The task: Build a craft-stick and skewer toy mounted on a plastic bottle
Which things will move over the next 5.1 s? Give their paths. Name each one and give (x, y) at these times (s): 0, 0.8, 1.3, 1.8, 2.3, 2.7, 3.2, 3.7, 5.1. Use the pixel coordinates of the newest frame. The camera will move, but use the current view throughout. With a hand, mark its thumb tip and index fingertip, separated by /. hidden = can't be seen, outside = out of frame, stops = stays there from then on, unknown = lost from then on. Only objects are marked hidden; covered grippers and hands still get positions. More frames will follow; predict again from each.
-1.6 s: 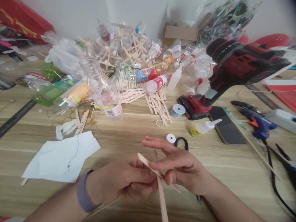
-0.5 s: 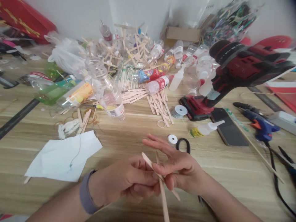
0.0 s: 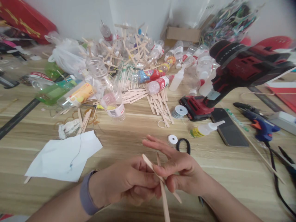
craft-stick cross on a wooden skewer: (161, 178) (163, 174) (160, 164) (160, 165) (160, 165) (158, 162) (158, 158) (158, 159) (161, 155)
left hand: (172, 177)/(164, 195) (169, 171)/(162, 187) (164, 165)/(158, 176) (166, 171)/(150, 175) (167, 168)/(148, 177) (163, 159)/(153, 176) (164, 159)/(157, 175) (163, 161)/(151, 178) (162, 158)/(157, 167)
right hand: (170, 197)/(156, 169) (169, 178)/(154, 159) (168, 168)/(152, 154) (166, 167)/(152, 154) (166, 168)/(152, 155) (161, 163)/(150, 152) (163, 158)/(151, 146) (162, 158)/(151, 148) (165, 157)/(153, 142)

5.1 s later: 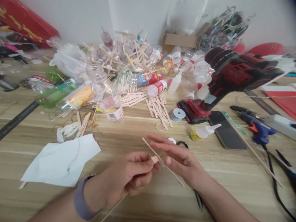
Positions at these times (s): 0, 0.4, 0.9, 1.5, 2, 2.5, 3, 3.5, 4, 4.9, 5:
craft-stick cross on a wooden skewer: (159, 158) (157, 159) (156, 164) (155, 165) (155, 167) (157, 169) (157, 168) (156, 168) (157, 168) (156, 171) (157, 171)
left hand: (160, 161)/(155, 171) (159, 160)/(153, 169) (159, 164)/(153, 174) (160, 162)/(152, 176) (161, 169)/(152, 179) (160, 172)/(157, 184) (158, 169)/(159, 179) (159, 168)/(159, 180) (159, 168)/(156, 183) (161, 170)/(156, 187) (163, 176)/(157, 188)
right hand: (163, 161)/(151, 145) (161, 162)/(148, 148) (159, 172)/(148, 155) (159, 175)/(151, 156) (161, 180)/(149, 159) (163, 188)/(150, 160) (163, 192)/(151, 156) (163, 194)/(150, 157) (163, 190)/(150, 157) (162, 200)/(151, 159) (162, 200)/(151, 159)

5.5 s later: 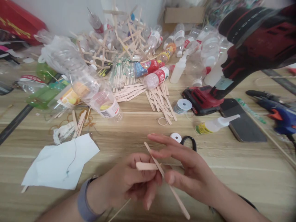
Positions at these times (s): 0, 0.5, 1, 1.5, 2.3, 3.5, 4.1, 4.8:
craft-stick cross on a wooden skewer: (160, 168) (160, 165) (161, 173) (160, 180) (160, 185) (158, 172) (158, 174) (161, 179)
left hand: (159, 166)/(157, 184) (161, 166)/(158, 182) (162, 169)/(155, 196) (165, 175)/(154, 203) (160, 185)/(159, 206) (157, 162)/(155, 199) (155, 167)/(165, 194) (156, 169)/(161, 204)
right hand: (161, 182)/(149, 156) (158, 160)/(159, 162) (165, 167)/(152, 167) (162, 179)/(149, 179) (162, 184)/(148, 184) (163, 173)/(152, 165) (161, 177)/(151, 174) (166, 185)/(154, 171)

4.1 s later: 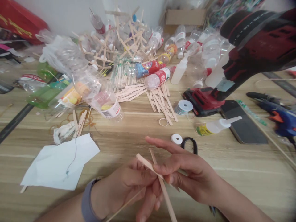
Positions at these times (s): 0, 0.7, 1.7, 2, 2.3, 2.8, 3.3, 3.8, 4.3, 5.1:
craft-stick cross on a wooden skewer: (160, 176) (163, 180) (162, 186) (162, 186) (162, 185) (156, 161) (158, 164) (162, 170) (159, 166) (160, 177)
left hand: (157, 168)/(167, 196) (157, 170)/(163, 206) (158, 179)/(170, 204) (159, 179)/(172, 204) (158, 178)/(173, 203) (163, 160)/(162, 180) (166, 164)/(159, 186) (167, 164)/(161, 183) (164, 166)/(162, 185) (165, 175)/(161, 200)
right hand: (162, 178)/(153, 176) (167, 186)/(156, 172) (162, 189)/(153, 183) (163, 190)/(152, 184) (162, 190)/(151, 182) (163, 163)/(160, 156) (162, 163)/(163, 166) (175, 162)/(175, 180) (176, 148)/(169, 139) (166, 182)/(159, 180)

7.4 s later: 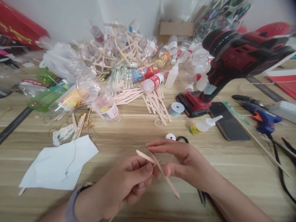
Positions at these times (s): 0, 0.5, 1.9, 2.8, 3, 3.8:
right hand: (162, 175)/(148, 151) (161, 187)/(151, 152) (160, 186)/(148, 153) (175, 196)/(149, 136) (174, 196)/(150, 134) (164, 198)/(147, 137)

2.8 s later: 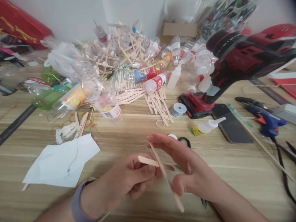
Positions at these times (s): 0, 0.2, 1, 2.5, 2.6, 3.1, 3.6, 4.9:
craft-stick cross on a wooden skewer: (160, 165) (160, 164) (159, 164) (161, 170) (160, 171) (160, 173) stops
left hand: (162, 164)/(154, 179) (163, 162)/(151, 177) (164, 163)/(148, 177) (162, 171)/(150, 186) (161, 170)/(152, 185) (163, 172)/(154, 189) (162, 173)/(153, 192) (161, 173)/(153, 193)
right hand: (177, 196)/(152, 136) (177, 196)/(152, 134) (166, 198)/(149, 137) (169, 184)/(149, 156) (167, 185)/(148, 157) (168, 191)/(145, 160) (168, 190)/(145, 160) (168, 188)/(145, 160)

